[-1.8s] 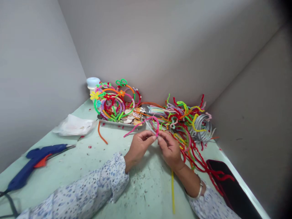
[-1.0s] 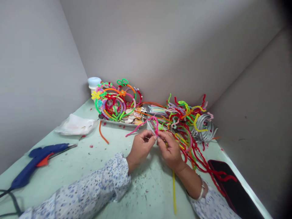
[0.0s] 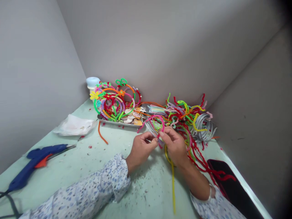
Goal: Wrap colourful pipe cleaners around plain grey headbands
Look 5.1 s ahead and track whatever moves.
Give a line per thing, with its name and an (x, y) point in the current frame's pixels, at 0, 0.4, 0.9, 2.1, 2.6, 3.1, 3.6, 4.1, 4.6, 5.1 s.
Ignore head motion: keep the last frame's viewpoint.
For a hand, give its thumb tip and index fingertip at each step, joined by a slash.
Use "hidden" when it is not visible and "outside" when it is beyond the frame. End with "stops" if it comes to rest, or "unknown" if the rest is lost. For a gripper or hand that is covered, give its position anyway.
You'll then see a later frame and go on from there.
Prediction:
pink pipe cleaner: (153, 117) (153, 116) (151, 110) (153, 108) (151, 110) (150, 112) (151, 112) (147, 109) (141, 117) (139, 118)
grey headband partly wrapped in green and purple: (156, 135) (155, 134) (153, 131) (152, 130) (154, 129) (154, 129) (154, 129) (151, 132) (147, 139) (145, 141)
left hand: (158, 139)/(158, 143) (157, 137)/(158, 138) (156, 134)/(157, 136) (157, 132)/(157, 138) (159, 131)/(162, 128) (158, 131)/(161, 129) (160, 131)/(160, 130) (152, 124)/(155, 119) (156, 132)/(156, 137) (151, 135)/(149, 139)
right hand: (161, 133)/(160, 136) (160, 137)/(159, 138) (160, 137)/(159, 133) (161, 135)/(160, 131) (163, 132)/(160, 129) (163, 132)/(159, 130) (163, 132)/(158, 130) (166, 129)/(163, 129) (158, 134)/(156, 135) (157, 136)/(155, 134)

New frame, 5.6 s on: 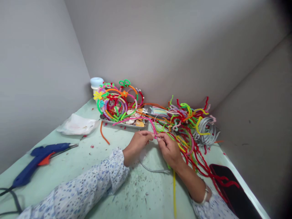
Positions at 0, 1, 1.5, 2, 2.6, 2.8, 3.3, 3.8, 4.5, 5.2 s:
pink pipe cleaner: (137, 118) (138, 119) (138, 126) (136, 138) (135, 139) (134, 141) (135, 145) (134, 157) (141, 158) (144, 169)
grey headband partly wrapped in green and purple: (146, 144) (144, 145) (144, 146) (143, 148) (144, 147) (143, 148) (143, 150) (144, 150) stops
left hand: (155, 136)/(155, 138) (157, 137)/(156, 138) (154, 139)/(155, 138) (152, 140)/(156, 142) (156, 135)/(153, 141) (158, 138)/(152, 143) (159, 139)/(152, 143) (156, 140)/(154, 143) (153, 142)/(153, 143) (151, 143)/(151, 141)
right hand: (159, 139)/(156, 137) (159, 138)/(156, 139) (157, 138)/(156, 140) (157, 139)/(157, 142) (157, 141)/(155, 143) (157, 141)/(154, 142) (158, 141)/(155, 143) stops

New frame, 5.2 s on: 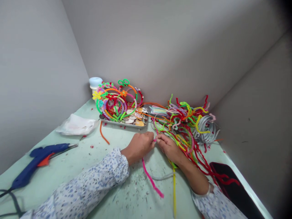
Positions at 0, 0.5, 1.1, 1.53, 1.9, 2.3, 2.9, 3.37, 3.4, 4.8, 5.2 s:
pink pipe cleaner: (145, 168) (143, 168) (143, 167) (143, 160) (141, 152) (129, 139) (146, 133) (137, 132) (138, 132) (135, 129) (135, 129)
grey headband partly wrapped in green and purple: (146, 149) (145, 149) (144, 149) (143, 148) (147, 141) (144, 148) (144, 150) stops
left hand: (151, 142)/(151, 141) (150, 142)/(151, 140) (153, 141)/(151, 142) (156, 140)/(154, 146) (153, 127)/(154, 139) (156, 133)/(155, 142) (154, 138)/(155, 142) stops

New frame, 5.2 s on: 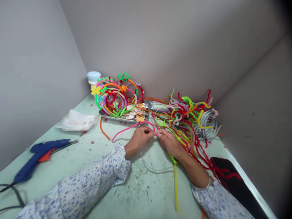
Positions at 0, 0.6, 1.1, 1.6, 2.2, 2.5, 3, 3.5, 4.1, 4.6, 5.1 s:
pink pipe cleaner: (136, 125) (137, 127) (136, 135) (136, 138) (136, 144) (136, 138) (137, 140) (138, 149) (139, 154) (139, 156) (143, 160)

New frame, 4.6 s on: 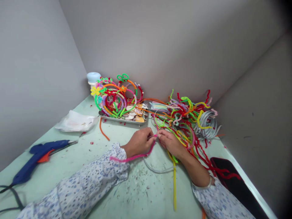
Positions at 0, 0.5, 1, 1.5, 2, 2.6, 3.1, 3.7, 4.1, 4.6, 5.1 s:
pink pipe cleaner: (139, 156) (143, 161) (141, 161) (144, 162) (138, 156) (138, 153) (144, 157) (143, 151) (144, 152) (145, 151) (150, 127)
left hand: (155, 137)/(153, 139) (152, 138)/(151, 139) (153, 138)/(152, 138) (152, 138)/(151, 138) (156, 134)/(153, 140) (155, 133)/(155, 139) (155, 133)/(155, 139) (155, 134)/(156, 137) stops

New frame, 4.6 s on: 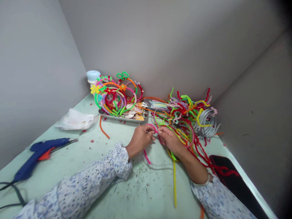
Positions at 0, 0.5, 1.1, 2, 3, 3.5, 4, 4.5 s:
pink pipe cleaner: (145, 149) (150, 125) (149, 123) (157, 112) (155, 121) (173, 128) (175, 134) (174, 134)
grey headband partly wrapped in green and purple: (146, 144) (145, 144) (145, 143) (160, 118) (151, 122) (168, 124) (166, 125) (166, 127)
left hand: (155, 132)/(157, 133) (154, 133)/(155, 134) (152, 133)/(156, 134) (153, 125)/(152, 125) (161, 134)/(160, 137) (160, 135)/(161, 134) (158, 129)/(156, 131) (156, 129)/(154, 130)
right hand: (158, 132)/(157, 134) (158, 132)/(158, 135) (158, 132)/(158, 135) (168, 126)/(167, 125) (162, 131)/(157, 128) (166, 128)/(167, 127) (159, 131)/(159, 129) (157, 132)/(158, 131)

